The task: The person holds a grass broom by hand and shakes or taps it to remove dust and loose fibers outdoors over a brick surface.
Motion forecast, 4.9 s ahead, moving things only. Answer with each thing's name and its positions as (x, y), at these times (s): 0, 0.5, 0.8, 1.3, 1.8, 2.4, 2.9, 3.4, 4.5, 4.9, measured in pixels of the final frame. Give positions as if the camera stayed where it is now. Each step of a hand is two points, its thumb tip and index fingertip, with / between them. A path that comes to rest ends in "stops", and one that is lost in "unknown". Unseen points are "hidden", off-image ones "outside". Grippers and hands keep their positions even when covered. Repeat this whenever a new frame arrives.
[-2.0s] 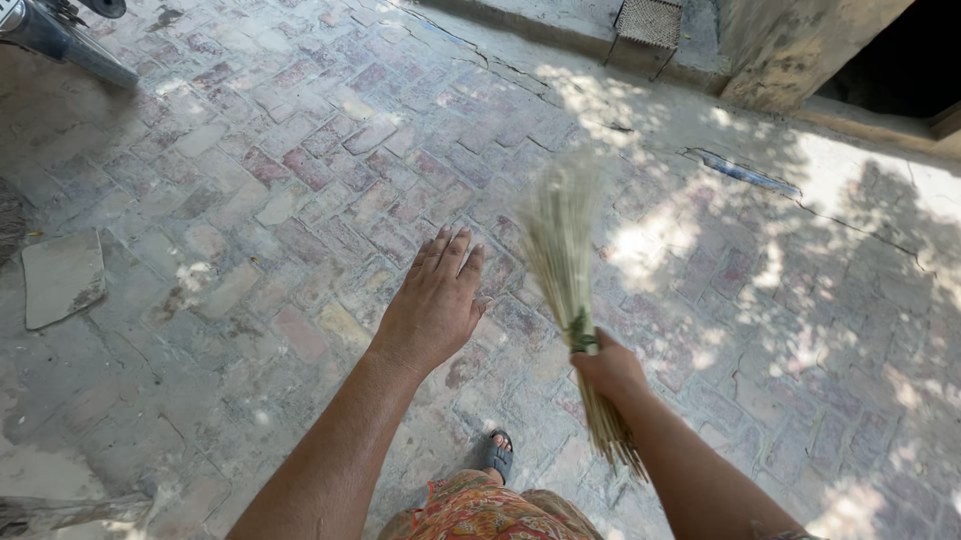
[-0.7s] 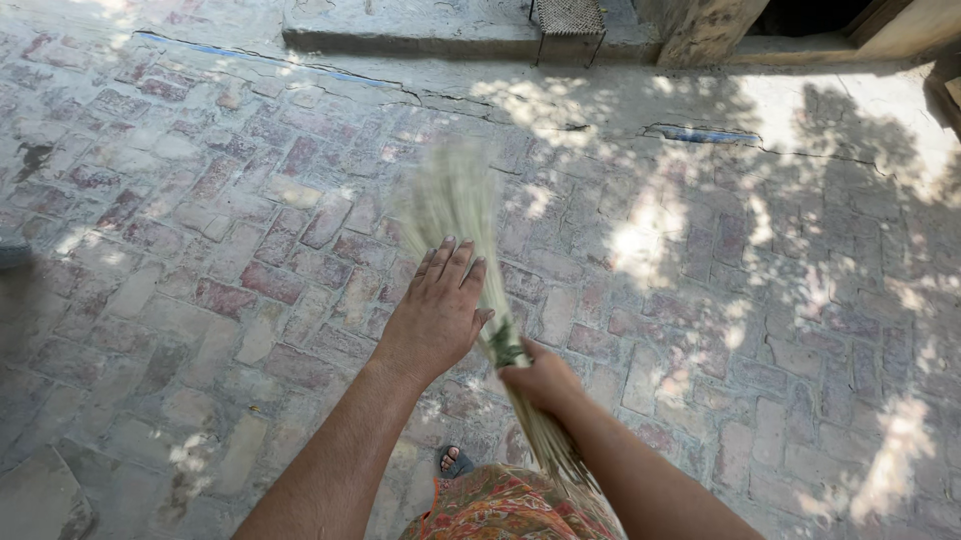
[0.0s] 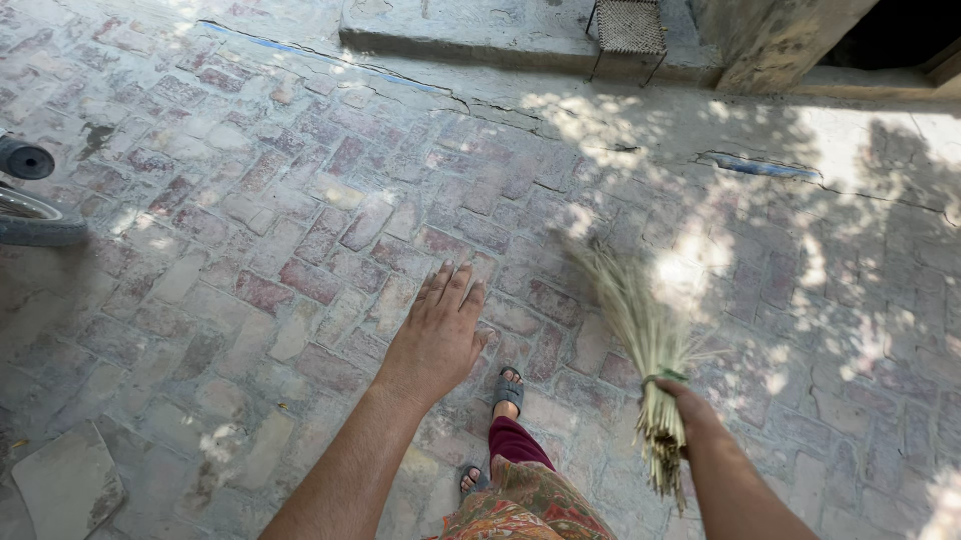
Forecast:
grass broom with green binding: (653, 364) (467, 281) (481, 286) (573, 247) (363, 192) (553, 190) (383, 88) (548, 111) (528, 24) (450, 12)
left hand: (484, 333)/(475, 284) (449, 255)/(438, 208) (422, 215)/(414, 173) (388, 143)/(392, 105) (376, 97)/(386, 66) (387, 48)/(398, 21) outside outside outside outside
right hand: (656, 380)/(645, 393) (471, 318)/(479, 310) (480, 314)/(483, 327) (551, 255)/(550, 272) (367, 225)/(383, 227) (533, 194)/(529, 210) (392, 108)/(406, 111) (526, 118)/(522, 136) (508, 29)/(503, 42) (435, 19)/(447, 42)

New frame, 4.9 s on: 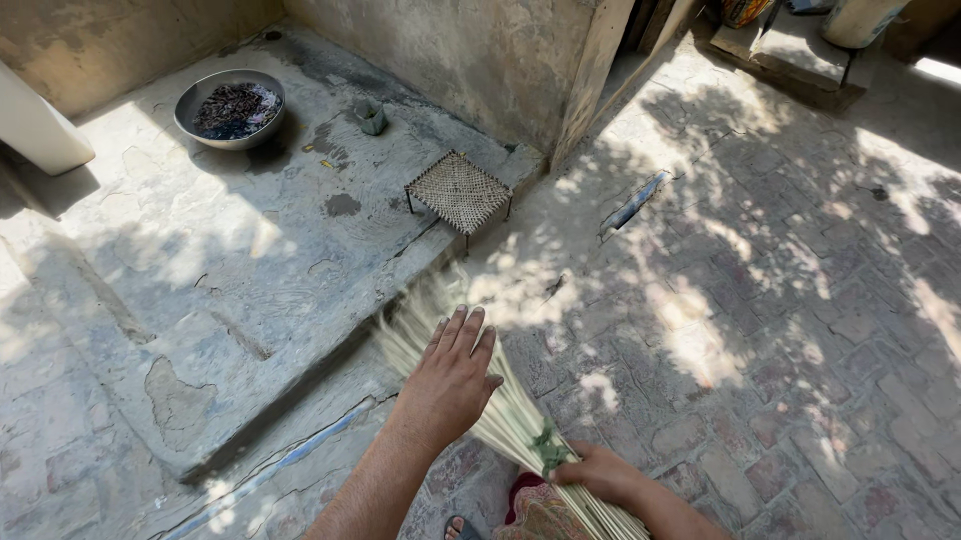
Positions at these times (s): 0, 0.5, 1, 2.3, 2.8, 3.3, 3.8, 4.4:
grass broom with green binding: (524, 429) (644, 311) (629, 258) (632, 243) (603, 259) (606, 262) (603, 251) (614, 293)
left hand: (498, 377)/(485, 330) (560, 276)/(545, 237) (544, 186)/(539, 155) (488, 91)/(493, 64) (485, 73)/(491, 40) (488, 80)/(491, 50) (501, 99)/(507, 70) (539, 165)/(548, 138)
right hand: (557, 478)/(555, 462) (652, 340)/(648, 345) (625, 285)/(635, 287) (614, 272)/(640, 274) (593, 290)/(614, 289) (595, 295)/(622, 295) (596, 287)/(621, 280) (610, 337)/(639, 325)

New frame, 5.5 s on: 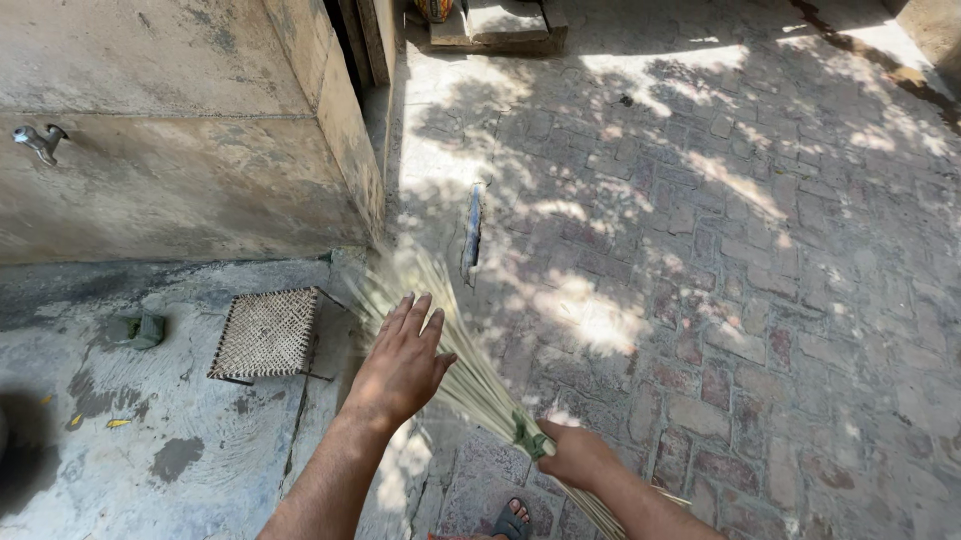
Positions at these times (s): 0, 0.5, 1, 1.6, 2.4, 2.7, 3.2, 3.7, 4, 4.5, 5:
grass broom with green binding: (503, 413) (620, 328) (459, 275) (586, 170) (575, 140) (596, 119) (443, 107) (466, 82) (443, 141) (432, 60) (503, 117)
left hand: (452, 355)/(436, 313) (429, 311)/(417, 274) (441, 190)/(433, 158) (442, 106)/(433, 82) (442, 55)/(436, 34) (453, 29)/(453, 13) outside outside (463, 18)/outside (461, 27)/(482, 16) (499, 49)/(521, 37)
right hand: (543, 466)/(536, 421) (618, 368)/(636, 343) (481, 310)/(485, 283) (579, 193)/(594, 187) (567, 156)/(578, 161) (579, 123)/(570, 138) (437, 88)/(423, 91) (464, 82)/(447, 86) (428, 119)/(410, 118) (433, 67)/(420, 66) (485, 114)/(480, 111)

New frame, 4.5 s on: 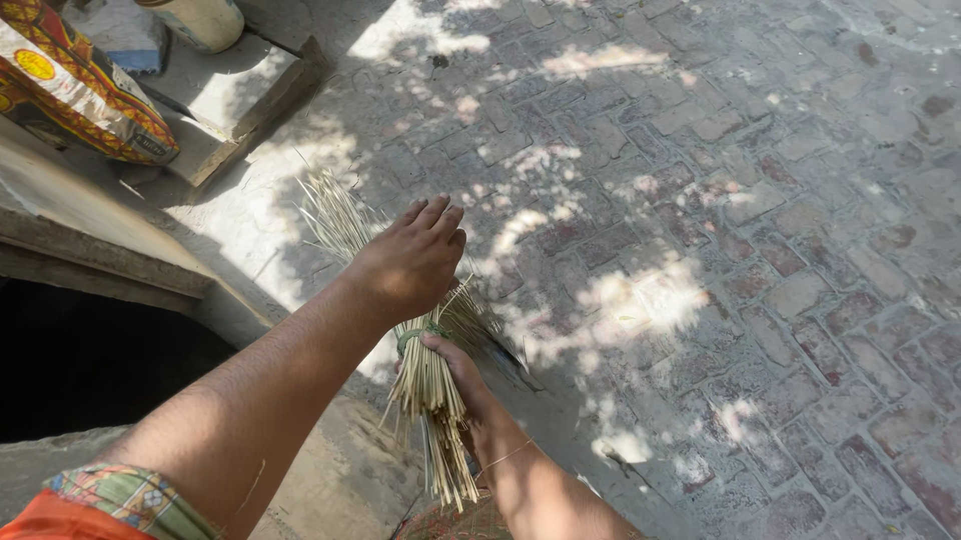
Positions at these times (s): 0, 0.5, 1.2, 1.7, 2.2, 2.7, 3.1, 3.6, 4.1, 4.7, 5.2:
grass broom with green binding: (413, 327) (582, 321) (467, 358) (641, 361) (574, 420) (710, 383) (769, 447) (785, 364) outside (847, 207) outside
left hand: (453, 279)/(455, 230) (543, 269)/(552, 223) (523, 308)/(529, 259) (581, 320)/(590, 266) (570, 324)/(580, 276) (635, 331)/(652, 284) (691, 319)/(704, 272) (848, 323)/(861, 277) outside outside outside
right hand: (427, 335)/(405, 349) (556, 337)/(540, 336) (471, 376)/(450, 386) (613, 376)/(605, 373) outside/(574, 472) (678, 425)/(671, 438) (722, 491)/(720, 494) (835, 466)/(832, 430) outside (905, 277)/(890, 256) outside

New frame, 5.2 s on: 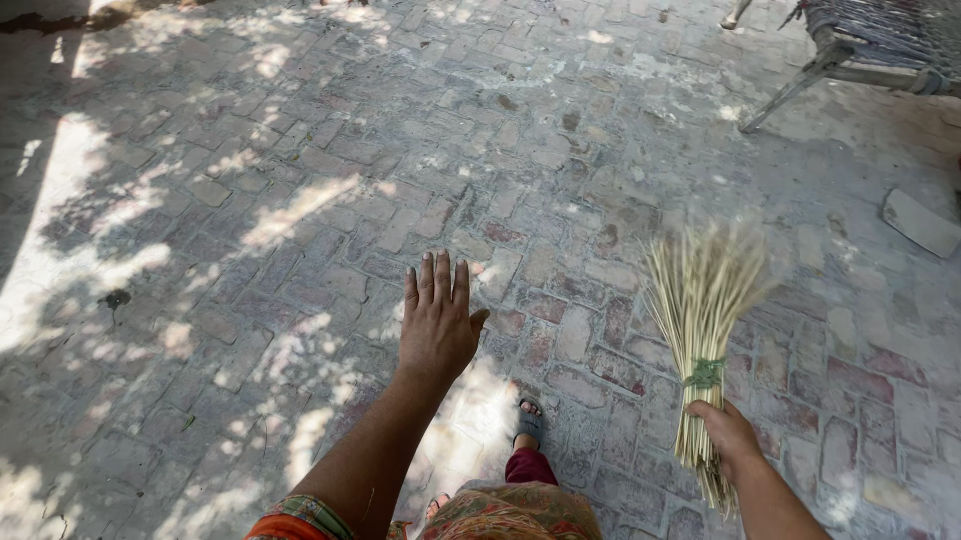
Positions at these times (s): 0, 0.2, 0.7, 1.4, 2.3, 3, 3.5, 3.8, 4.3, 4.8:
grass broom with green binding: (703, 360) (651, 344) (536, 270) (702, 197) (646, 97) (565, 61) (656, 4) outside outside outside
left hand: (486, 310)/(460, 262) (496, 277)/(467, 235) (547, 184)/(519, 147) (583, 101)/(558, 70) (548, 22)/outside outside outside outside outside outside
right hand: (690, 408)/(697, 403) (648, 385)/(648, 392) (613, 307)/(593, 286) (700, 221)/(696, 235) (655, 127)/(665, 126) (608, 66)/(592, 74) (672, 21)/(674, 26) (668, 12)/(667, 30) outside outside

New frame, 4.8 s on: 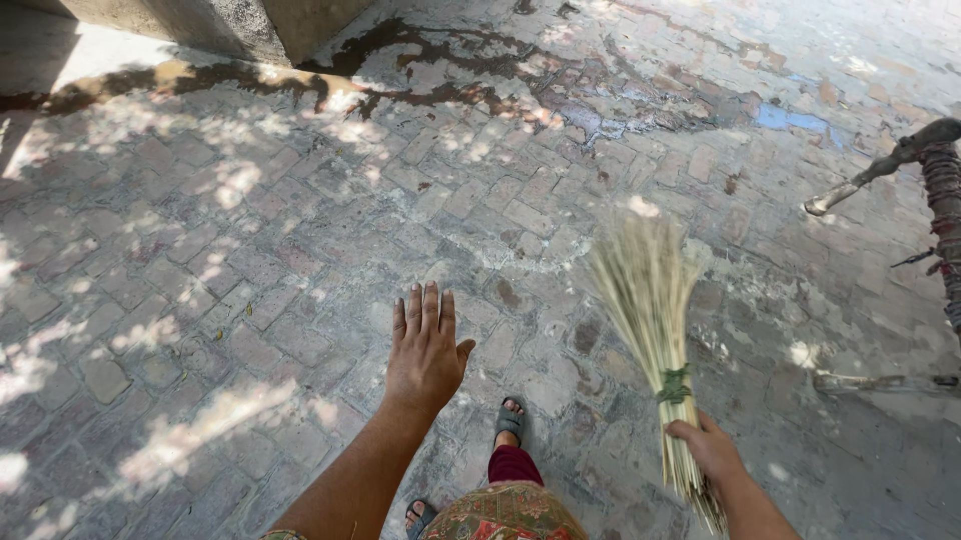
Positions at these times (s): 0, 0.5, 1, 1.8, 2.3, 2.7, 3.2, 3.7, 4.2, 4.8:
grass broom with green binding: (668, 368) (555, 313) (510, 212) (385, 221) (359, 118) (433, 89) (285, 109) (332, 25) (212, 90) outside
left hand: (472, 340)/(445, 292) (486, 233)/(455, 200) (473, 177)/(441, 144) (299, 124)/(265, 99) (238, 90)/(203, 71) (214, 55)/(176, 41) (209, 40)/(173, 33) outside (76, 2)/outside outside
right hand: (665, 430)/(678, 406) (588, 359)/(579, 342) (572, 255)/(558, 234) (424, 241)/(420, 243) (393, 146)/(401, 135) (431, 109)/(435, 120) (334, 97)/(327, 108) (346, 51)/(356, 56) (247, 81)/(254, 95) (213, 2)/(224, 17)

